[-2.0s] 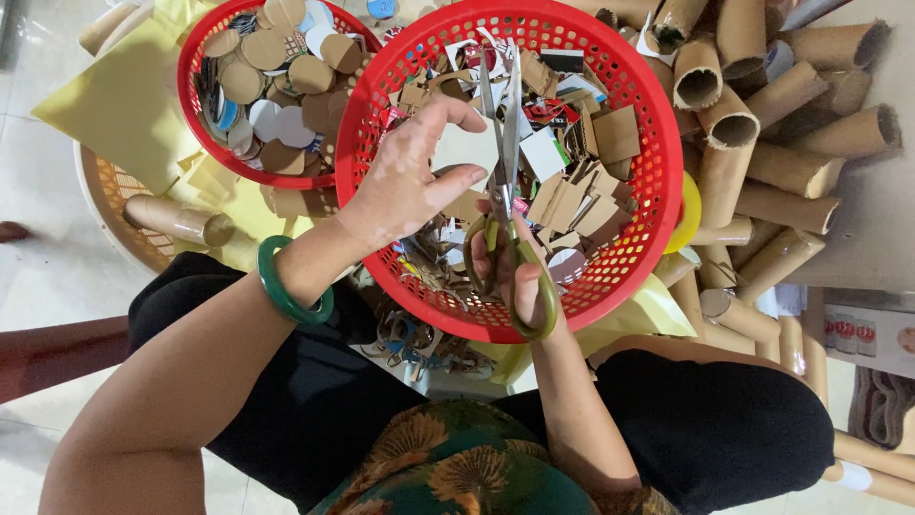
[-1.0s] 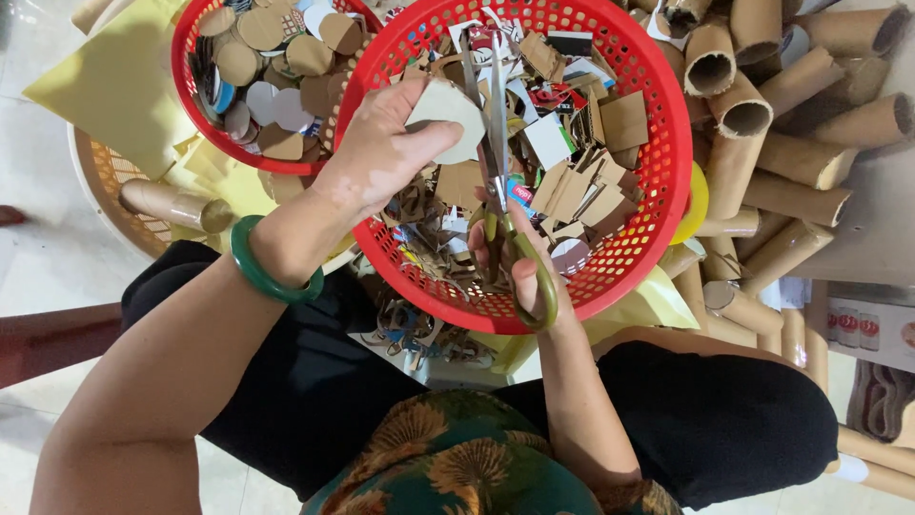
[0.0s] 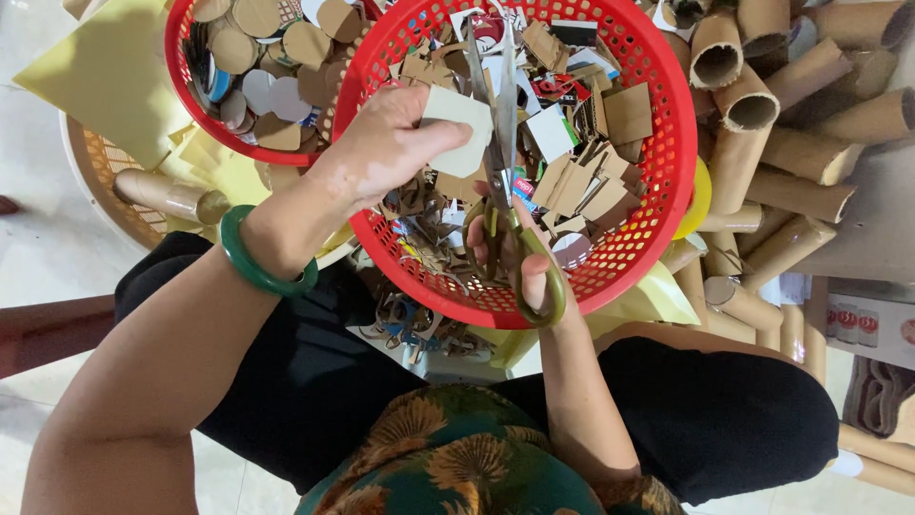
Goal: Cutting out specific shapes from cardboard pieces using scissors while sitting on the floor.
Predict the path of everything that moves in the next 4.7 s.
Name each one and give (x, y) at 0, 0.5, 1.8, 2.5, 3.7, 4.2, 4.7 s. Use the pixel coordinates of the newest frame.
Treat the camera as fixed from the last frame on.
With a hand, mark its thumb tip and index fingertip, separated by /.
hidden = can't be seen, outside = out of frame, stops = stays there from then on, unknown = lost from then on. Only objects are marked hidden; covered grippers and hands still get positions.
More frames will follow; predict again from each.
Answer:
large scissors with olive handles: (503, 185) (496, 186) (494, 187) (495, 188) (550, 168) (557, 177) (510, 183)
white cardboard piece: (456, 130) (446, 120) (444, 108) (446, 128) hidden hidden hidden
brown cardboard piece: (459, 183) (459, 183) (459, 183) (459, 183) (473, 170) (476, 127) (459, 122)
left hand: (465, 135)/(475, 130) (457, 126)/(463, 122) (455, 114)/(461, 100) (455, 143)/(465, 127) (460, 187)/(476, 158) (475, 129)/(470, 111) (473, 136)/(475, 102)
right hand: (548, 269)/(477, 185) (529, 260)/(474, 203) (519, 254)/(471, 202) (538, 258)/(473, 203) (564, 198)/(526, 180) (568, 209)/(535, 186) (539, 266)/(498, 175)

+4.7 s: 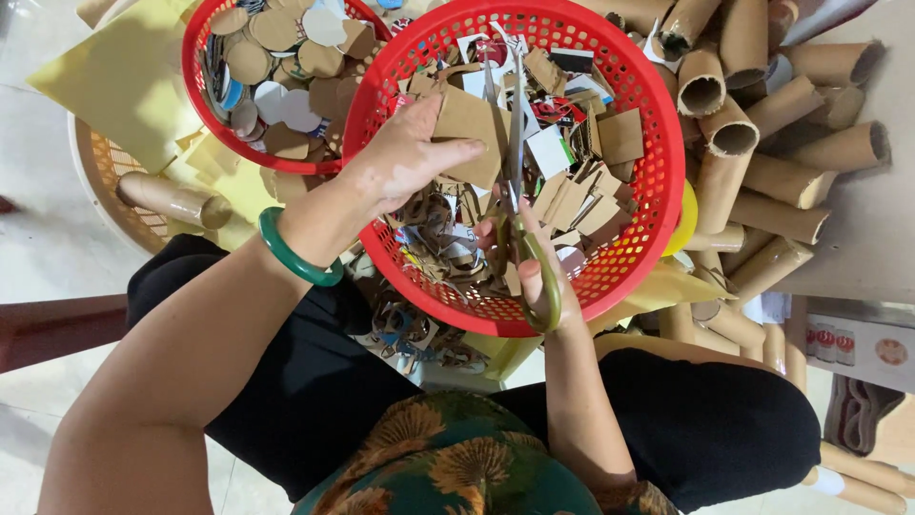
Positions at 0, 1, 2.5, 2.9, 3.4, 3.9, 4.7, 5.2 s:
large scissors with olive handles: (512, 195) (520, 199) (505, 203) (509, 201) (509, 199) (494, 204) (501, 206) (504, 205)
brown cardboard piece: (466, 136) (472, 152) (452, 134) (459, 144) (438, 139) (443, 144) (458, 152) (464, 162)
left hand: (477, 150)/(479, 119) (480, 170)/(458, 107) (456, 132)/(458, 114) (465, 137)/(461, 114) (451, 120)/(447, 95) (459, 133)/(435, 91) (476, 161)/(478, 134) (483, 176)/(484, 148)
right hand: (540, 272)/(499, 187) (568, 275)/(494, 211) (538, 271)/(481, 217) (553, 265)/(483, 215) (539, 256)/(483, 221) (533, 274)/(476, 212) (527, 273)/(476, 215) (541, 277)/(479, 208)

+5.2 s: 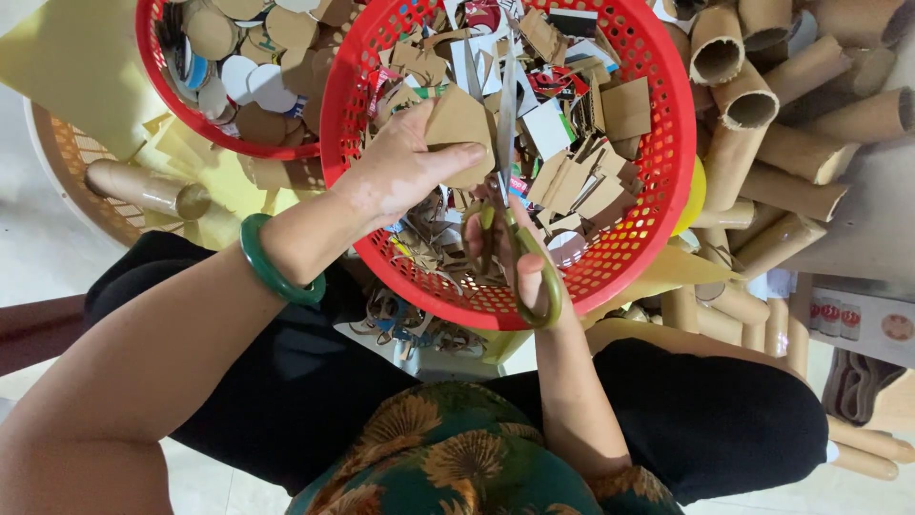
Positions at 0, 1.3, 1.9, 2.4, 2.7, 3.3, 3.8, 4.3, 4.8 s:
brown cardboard piece: (459, 137) (462, 135) (444, 154) (441, 161) (438, 139) (443, 133) (432, 105) (450, 133) (447, 153)
left hand: (480, 153)/(481, 121) (469, 140)/(474, 134) (455, 164)/(450, 146) (440, 161)/(440, 113) (443, 141)/(438, 120) (448, 137)/(457, 124) (435, 126)/(445, 101) (447, 148)/(457, 137) (433, 151)/(435, 129)
right hand: (543, 266)/(476, 188) (551, 264)/(485, 200) (545, 274)/(473, 216) (546, 276)/(467, 200) (556, 261)/(470, 210) (555, 262)/(472, 200) (529, 255)/(467, 199) (551, 254)/(473, 200) (552, 262)/(465, 190)

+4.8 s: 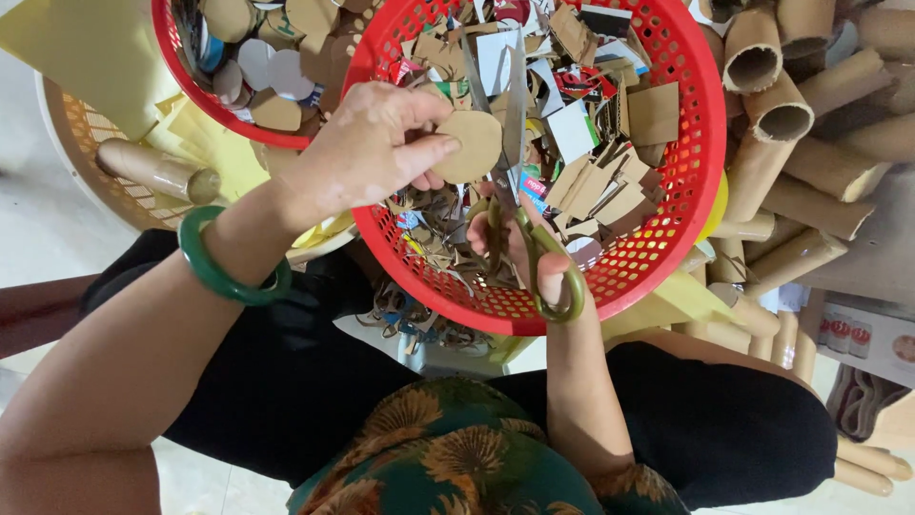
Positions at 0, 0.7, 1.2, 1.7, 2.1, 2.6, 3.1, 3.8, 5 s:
large scissors with olive handles: (508, 180) (509, 181) (580, 155) (608, 153) (609, 161) (585, 163) (612, 160) (583, 175) (568, 183)
brown cardboard piece: (465, 146) (445, 120) hidden hidden hidden hidden hidden hidden hidden
creased brown cardboard piece: hidden hidden (514, 120) (527, 113) (522, 100) (522, 65) (509, 65) (526, 64) (523, 121)
left hand: (451, 143)/(453, 121) (421, 98)/(428, 93) (337, 22)/(338, 19) (491, 149)/(524, 111) (507, 115)/(510, 97) (511, 77)/(513, 48) (487, 75)/(485, 36) (514, 79)/(517, 34) (519, 136)/(530, 90)
right hand: (569, 261)/(480, 185) (532, 237)/(487, 208) (587, 185)/(552, 171) (606, 184)/(577, 171) (603, 190)/(576, 174) (598, 238)/(556, 157) (624, 224)/(580, 156) (624, 260)/(552, 157) (612, 269)/(530, 185)

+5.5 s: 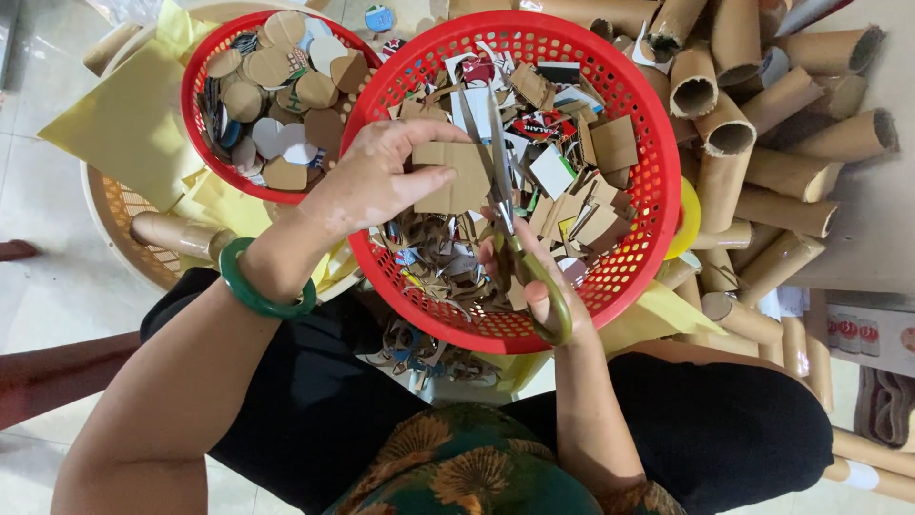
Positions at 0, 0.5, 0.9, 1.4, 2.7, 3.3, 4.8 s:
large scissors with olive handles: (505, 215) (503, 219) (504, 216) (489, 215) (490, 215) (490, 218) (486, 230)
creased brown cardboard piece: (450, 177) (441, 167) (453, 173) (427, 166) (438, 152) (442, 167) (435, 194)
left hand: (451, 173)/(469, 147) (440, 166)/(433, 124) (456, 175)/(458, 139) (440, 149)/(443, 129) (445, 156)/(446, 133) (453, 179)/(456, 151) (447, 205)/(446, 181)
right hand: (543, 290)/(486, 209) (536, 288)/(483, 231) (550, 288)/(480, 221) (535, 284)/(469, 217) (511, 280)/(469, 227) (531, 286)/(468, 227) (544, 292)/(464, 240)

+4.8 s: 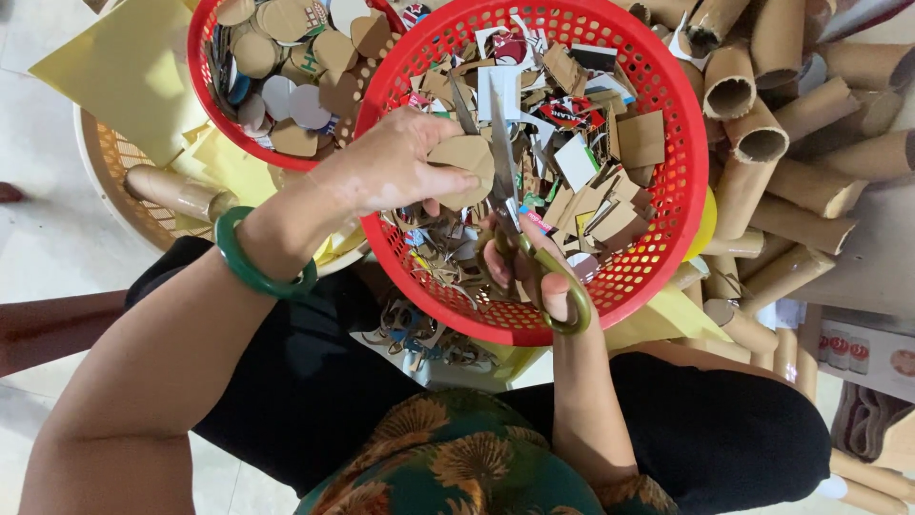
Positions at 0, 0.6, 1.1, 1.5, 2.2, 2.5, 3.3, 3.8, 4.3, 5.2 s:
large scissors with olive handles: (510, 213) (501, 213) (503, 203) (547, 180) (578, 173) (574, 172) (545, 184) (556, 182) (549, 191) (556, 192)
creased brown cardboard piece: (460, 170) (451, 178) (446, 157) (358, 24) hidden hidden hidden hidden hidden hidden
brown cardboard square with white back: (499, 93) (499, 93) (499, 93) (499, 93) (505, 99) (521, 82) (517, 119) (505, 118) (509, 145) (533, 132)
left hand: (472, 183)/(472, 157) (460, 185)/(461, 175) (441, 145)/(448, 142) (344, 36)/(347, 27) (482, 128)/(511, 75) (524, 100)/(515, 73) (524, 113)/(524, 95) (500, 117)/(512, 76) (502, 155)/(506, 111) (522, 151)/(531, 131)
right hand: (570, 283)/(484, 221) (551, 286)/(477, 220) (538, 264)/(482, 224) (562, 225)/(520, 201) (581, 198)/(545, 188) (573, 199)/(545, 190) (562, 270)/(534, 180) (581, 266)/(532, 197) (584, 282)/(523, 192) (581, 289)/(536, 184)

